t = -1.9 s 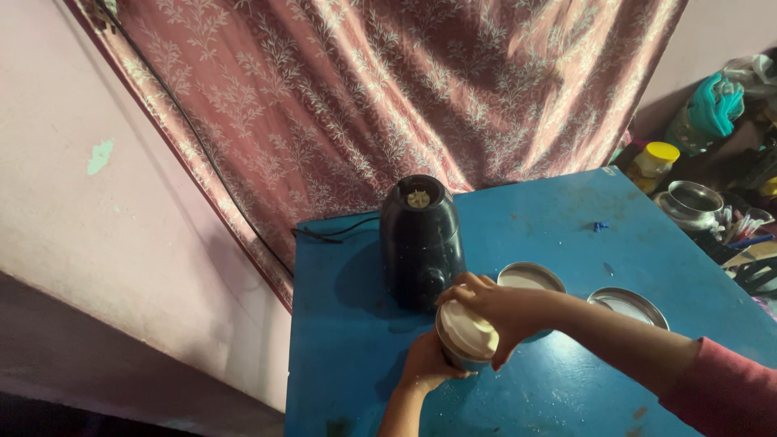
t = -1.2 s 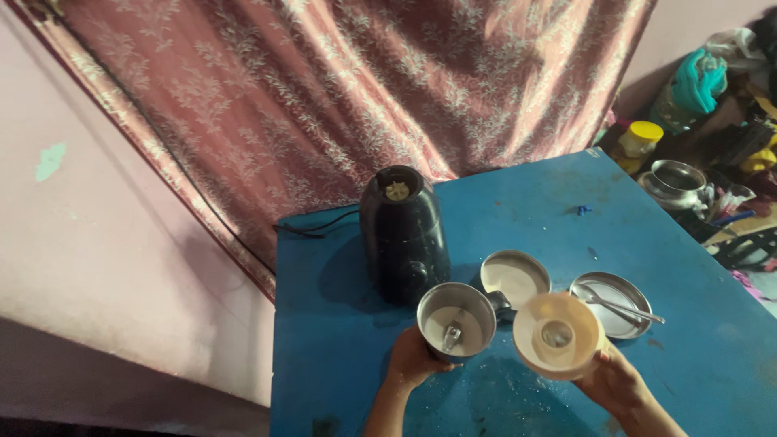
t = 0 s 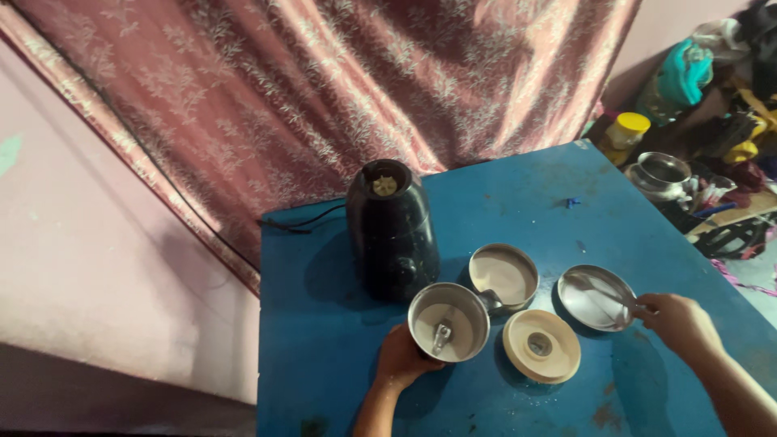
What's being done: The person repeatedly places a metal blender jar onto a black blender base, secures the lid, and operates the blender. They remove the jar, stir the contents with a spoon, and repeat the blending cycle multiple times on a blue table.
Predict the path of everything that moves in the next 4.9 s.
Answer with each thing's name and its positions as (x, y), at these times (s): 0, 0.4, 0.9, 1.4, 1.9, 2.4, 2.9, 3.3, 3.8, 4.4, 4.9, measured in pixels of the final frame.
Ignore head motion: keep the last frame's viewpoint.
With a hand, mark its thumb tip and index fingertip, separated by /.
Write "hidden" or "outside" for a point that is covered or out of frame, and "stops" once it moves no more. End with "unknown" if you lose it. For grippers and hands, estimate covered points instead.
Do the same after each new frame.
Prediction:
cream plastic jar lid: (541, 346) (541, 346) (541, 346) (541, 346) (541, 346) (541, 346) (541, 346) (541, 346) (551, 340) (452, 307) (447, 312)
metal spoon: (607, 295) (501, 310) (455, 352) (455, 330) (451, 338) (492, 333) (606, 302) (601, 307) stops
left hand: (445, 365)/(433, 326) (450, 369)/(431, 315) (452, 364)/(430, 312) (443, 372)/(430, 319) (449, 369)/(432, 318) (445, 367)/(432, 319) (444, 365)/(435, 337) (437, 374)/(404, 359) (542, 360)/(511, 326) (442, 319)/(413, 294) (443, 349)/(408, 291)
right hand: (634, 310)/(635, 302) (537, 330)/(522, 314) (485, 358)/(471, 353) (495, 357)/(488, 343) (484, 347)/(468, 332) (538, 354)/(521, 337) (622, 324)/(630, 317) (604, 354)/(609, 346) (584, 332)/(577, 323) (485, 314)/(477, 283) (463, 349)/(459, 301)

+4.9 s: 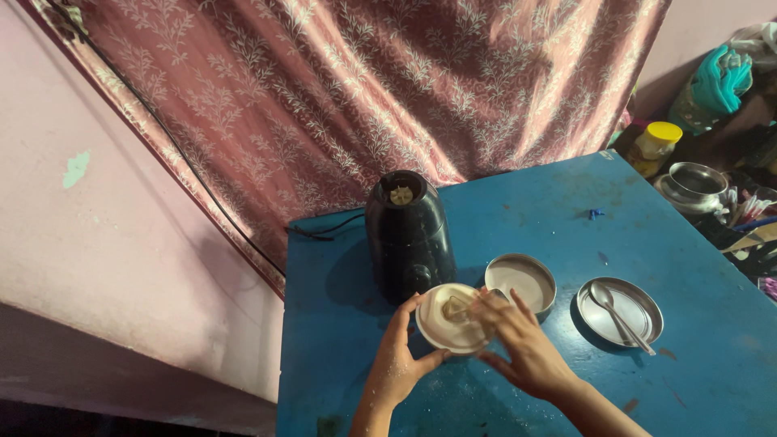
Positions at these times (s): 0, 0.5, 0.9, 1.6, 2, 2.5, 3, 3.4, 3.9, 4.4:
steel blender jar with black handle: (455, 333) (456, 335) (455, 333) (452, 337) (449, 323) (450, 322) (460, 320) (450, 320) (418, 222) (388, 171)
cream plastic jar lid: (455, 317) (456, 318) (453, 318) (451, 325) (447, 312) (447, 311) (459, 311) (447, 312) (412, 188) (377, 136)
left hand: (454, 355)/(421, 296) (459, 359)/(429, 297) (448, 363)/(426, 289) (443, 365)/(424, 291) (455, 363)/(414, 286) (470, 356)/(412, 288) (464, 368)/(430, 314) (467, 357)/(414, 289) (438, 252)/(366, 169) (400, 174)/(344, 122)
right hand: (474, 356)/(471, 307) (468, 346)/(463, 298) (473, 348)/(429, 286) (471, 355)/(441, 292) (468, 342)/(459, 278) (462, 343)/(461, 284) (468, 348)/(459, 286) (465, 348)/(458, 281) (452, 220)/(437, 144) (404, 143)/(390, 115)

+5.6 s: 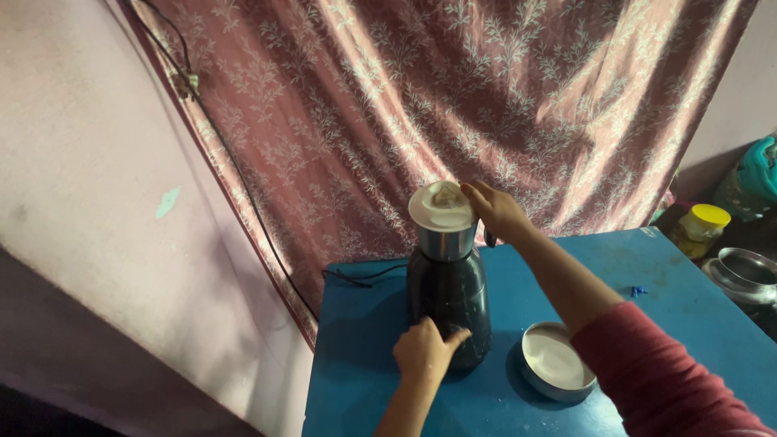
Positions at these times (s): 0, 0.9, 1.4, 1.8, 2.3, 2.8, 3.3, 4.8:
left hand: (469, 331)/(431, 332) (467, 337)/(444, 356) stops
right hand: (466, 187)/(463, 184) (469, 217)/(418, 191) stops

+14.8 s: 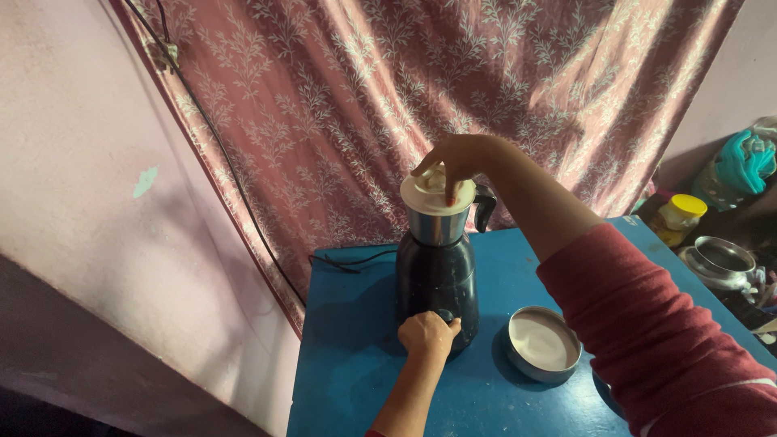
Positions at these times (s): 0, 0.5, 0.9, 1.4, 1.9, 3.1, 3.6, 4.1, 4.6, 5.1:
steel blender jar with black handle: (437, 225) (437, 225) (437, 225) (437, 225) (437, 225) (439, 217) (438, 217) (433, 218) (443, 204) (468, 383)
cream plastic jar lid: (437, 189) (437, 191) (436, 193) (436, 192) (435, 191) (435, 185) (436, 185) (430, 186) (446, 165) (467, 353)
left hand: (459, 320)/(431, 340) (460, 322)/(430, 341) (460, 323)/(431, 343) (459, 324)/(430, 345) (461, 323)/(431, 343) (406, 203)/(409, 193) (407, 208)/(403, 198) (403, 205)/(399, 196) (414, 190)/(406, 174) (421, 356)/(439, 336)
right hand: (456, 208)/(413, 176) (455, 209)/(413, 178) (455, 211)/(412, 180) (454, 210)/(412, 180) (454, 211)/(411, 180) (493, 176)/(471, 193) (485, 169)/(468, 176) (484, 173)/(470, 185) (508, 164)/(490, 164) (532, 356)/(514, 353)

